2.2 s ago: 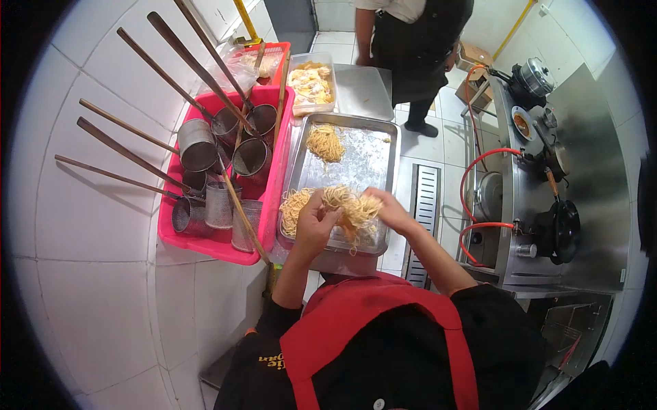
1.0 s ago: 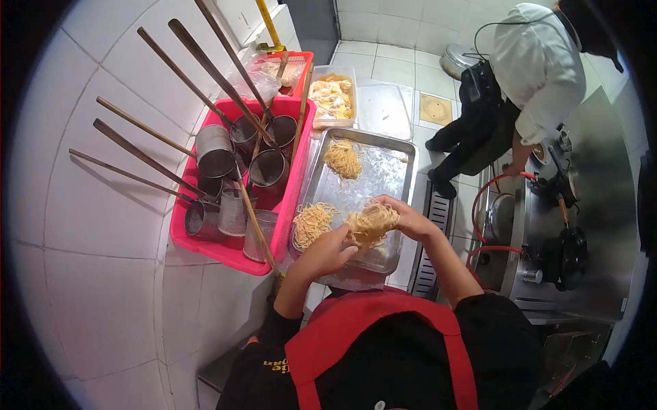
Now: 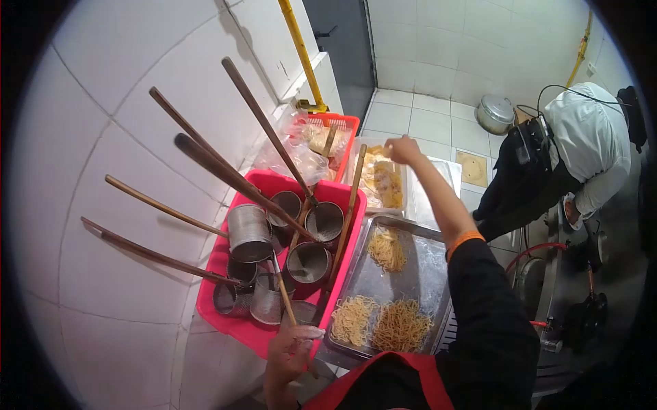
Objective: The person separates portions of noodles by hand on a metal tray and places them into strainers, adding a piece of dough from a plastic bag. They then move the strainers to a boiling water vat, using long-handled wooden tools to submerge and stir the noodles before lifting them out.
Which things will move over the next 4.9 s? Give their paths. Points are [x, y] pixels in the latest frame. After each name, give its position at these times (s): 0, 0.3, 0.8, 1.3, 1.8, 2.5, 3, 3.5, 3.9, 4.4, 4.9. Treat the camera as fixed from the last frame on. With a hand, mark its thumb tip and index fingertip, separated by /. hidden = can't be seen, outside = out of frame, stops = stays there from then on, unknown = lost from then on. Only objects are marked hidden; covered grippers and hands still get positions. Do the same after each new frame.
small floured dough piece: hidden [391, 178] [376, 293] [352, 319] stops
wide floured dough piece: hidden hidden hidden hidden hidden hidden [374, 158] [379, 154] [391, 148] [402, 324] [402, 324]
left hand: [311, 346]/[317, 335] [319, 332]/[327, 322] [301, 340]/[307, 332] [291, 340]/[295, 333] [287, 332]/[290, 326] unknown
right hand: [391, 159]/[388, 150] [398, 172]/[388, 171] [380, 287]/[374, 280] [370, 270]/[368, 263] [376, 180]/[377, 170] [377, 153]/[379, 145] [375, 152]/[375, 147] [381, 147]/[379, 147] [394, 144]/[392, 142] [415, 281]/[409, 273] [442, 204]/[457, 199]

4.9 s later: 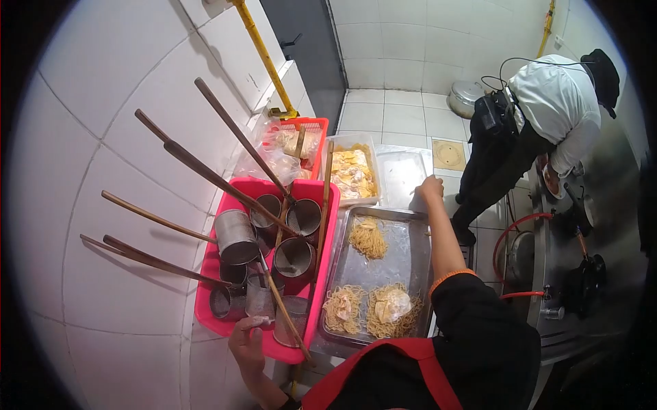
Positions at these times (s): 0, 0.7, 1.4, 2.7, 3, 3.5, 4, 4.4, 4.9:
large noodle portion: [393, 315] [393, 315] [393, 315] [412, 275] [399, 294] [397, 345] [402, 330] [410, 307] [402, 328]
wide floured dough piece: [393, 304] [393, 304] [393, 304] [431, 280] [410, 300] [401, 358] [403, 339] [409, 321] [402, 329]
clear plastic container lid: [402, 178] [386, 149] [353, 166] stops
wooden-handled mesh noodle strainer: [236, 238] [236, 238] [231, 239] [393, 378] [408, 358] [403, 362] [409, 354] [412, 309] [405, 332]
left hand: [259, 329]/[259, 321] [257, 326]/[260, 317] [254, 315]/[251, 303] outside [374, 384]/[399, 376] [334, 395]/[367, 388] [358, 379]/[377, 370] [377, 379]/[395, 366] outside/[373, 393]
right hand: [416, 188]/[430, 182] [412, 145]/[414, 145] [381, 209]/[381, 193] [428, 311]/[417, 295] [416, 335]/[404, 312] [415, 286]/[398, 282] [443, 268]/[419, 272] [447, 286]/[428, 274] [416, 272]/[389, 287]

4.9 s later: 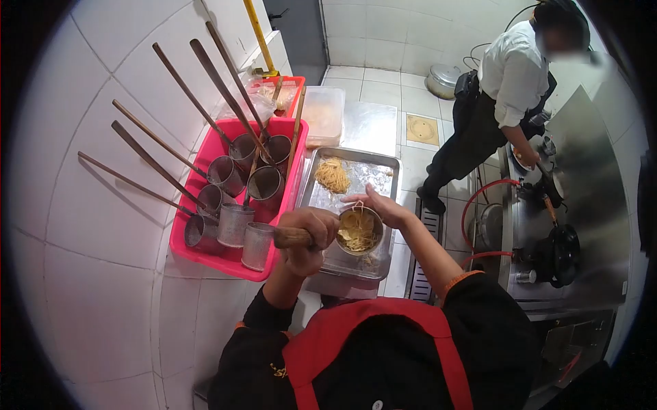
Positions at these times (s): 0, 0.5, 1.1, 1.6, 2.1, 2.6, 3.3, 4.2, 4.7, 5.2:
small noodle portion: [303, 241] [303, 241] [303, 241] [303, 241] [299, 240] [296, 229] [275, 282] [257, 295] [247, 305] [230, 311]
small floured dough piece: [308, 237] [308, 237] [308, 237] [308, 237] hidden hidden [318, 268] [308, 289] [292, 306] [271, 317]
wooden-handled mesh noodle strainer: [264, 184] [264, 184] [270, 187] [235, 172] [200, 310] [256, 304] [298, 269] [285, 290] [269, 304] [250, 314]
left hand: [285, 239]/[318, 241] [314, 203]/[330, 221] [262, 143]/[250, 139] [183, 139]/[186, 136] [108, 300]/[111, 286] [175, 319]/[184, 324] [222, 254]/[256, 264] [199, 300]/[222, 306] [188, 318]/[207, 324] [174, 334]/[196, 337]
right hand: [369, 182]/[346, 201] [380, 182]/[356, 197] [394, 190]/[385, 192] [308, 268]/[309, 240] [304, 239]/[303, 232] [298, 231]/[298, 221] [307, 268]/[288, 256] [288, 236]/[269, 249] [303, 237]/[297, 232] [320, 256]/[310, 240]

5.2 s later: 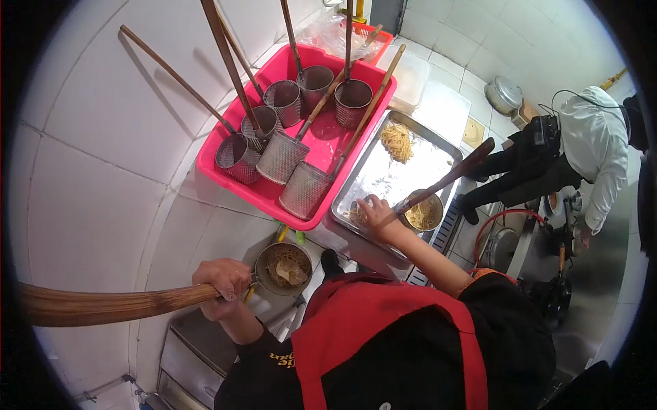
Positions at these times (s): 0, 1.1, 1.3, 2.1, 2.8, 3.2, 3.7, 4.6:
small noodle portion: [285, 272] [389, 257] [374, 269] hidden hidden hidden hidden hidden
small floured dough piece: [288, 271] [352, 238] hidden hidden hidden hidden hidden hidden
wooden-handled mesh noodle strainer: [422, 211] [422, 211] [422, 211] [363, 340] outside outside outside outside
wooden-handled mesh noodle strainer: [283, 269] [359, 233] [351, 238] outside outside outside outside outside
left hand: [203, 294]/[227, 297] [327, 240]/[340, 252] [333, 255]/[341, 261] outside outside outside outside outside
right hand: [366, 221]/[360, 202] [407, 227]/[403, 223] [450, 186]/[466, 164] [332, 337]/[325, 328] outside outside outside outside

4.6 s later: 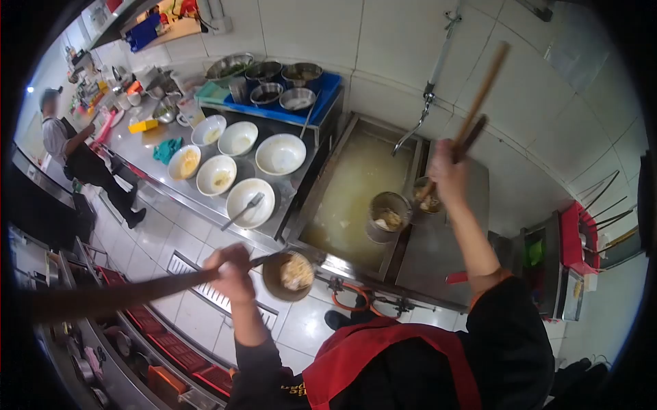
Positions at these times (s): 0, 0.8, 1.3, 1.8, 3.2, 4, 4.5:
wooden-handled mesh noodle strainer: [427, 195] [412, 171] hidden hidden [390, 194] stops
wooden-handled mesh noodle strainer: [287, 276] [353, 202] [363, 214] [365, 218] stops
wooden-handled mesh noodle strainer: [388, 216] [354, 161] [347, 185] [352, 189] [352, 189] [351, 186] [351, 183]
left hand: [226, 264]/[234, 260] [357, 149]/[357, 162] [369, 165]/[369, 167] [335, 167]/[328, 150] [400, 155]/[390, 114] [389, 139]/[383, 146] [392, 140]/[386, 144]
right hand: [439, 143]/[439, 158] [380, 107]/[378, 115] [374, 146]/[372, 153] [431, 133]/[429, 128] [391, 224]/[392, 225] [389, 230]/[389, 235] [395, 230]/[392, 237]

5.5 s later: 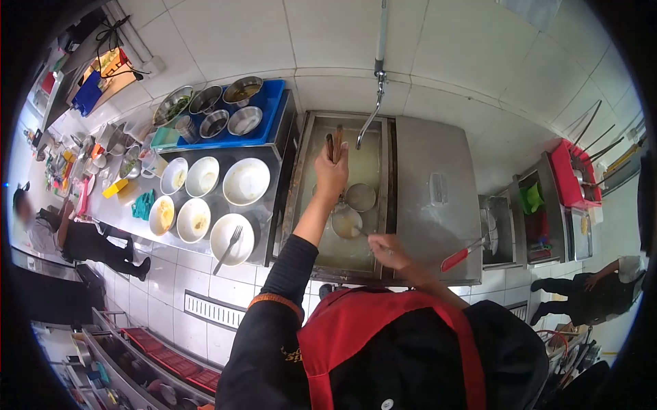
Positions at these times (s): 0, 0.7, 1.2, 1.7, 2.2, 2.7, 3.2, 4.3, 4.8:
metal fork: [368, 236] [377, 243] [404, 236] [379, 215] [379, 216] [377, 216] [379, 212] [412, 223] [381, 198]
left hand: [345, 146]/[340, 152] [342, 145]/[338, 154] [341, 148]/[339, 159] [370, 169]/[361, 178] [360, 168]/[349, 179] [362, 169]/[348, 180] [362, 156]/[351, 168] [367, 161]/[360, 165] [364, 176]/[356, 180]
right hand: [374, 243]/[373, 246] [378, 240]/[375, 246] [392, 224]/[391, 230] [383, 217]/[380, 223] [382, 212]/[378, 218] [382, 215]/[377, 222] [382, 211]/[378, 218] [395, 217]/[391, 226] [378, 201]/[378, 207]

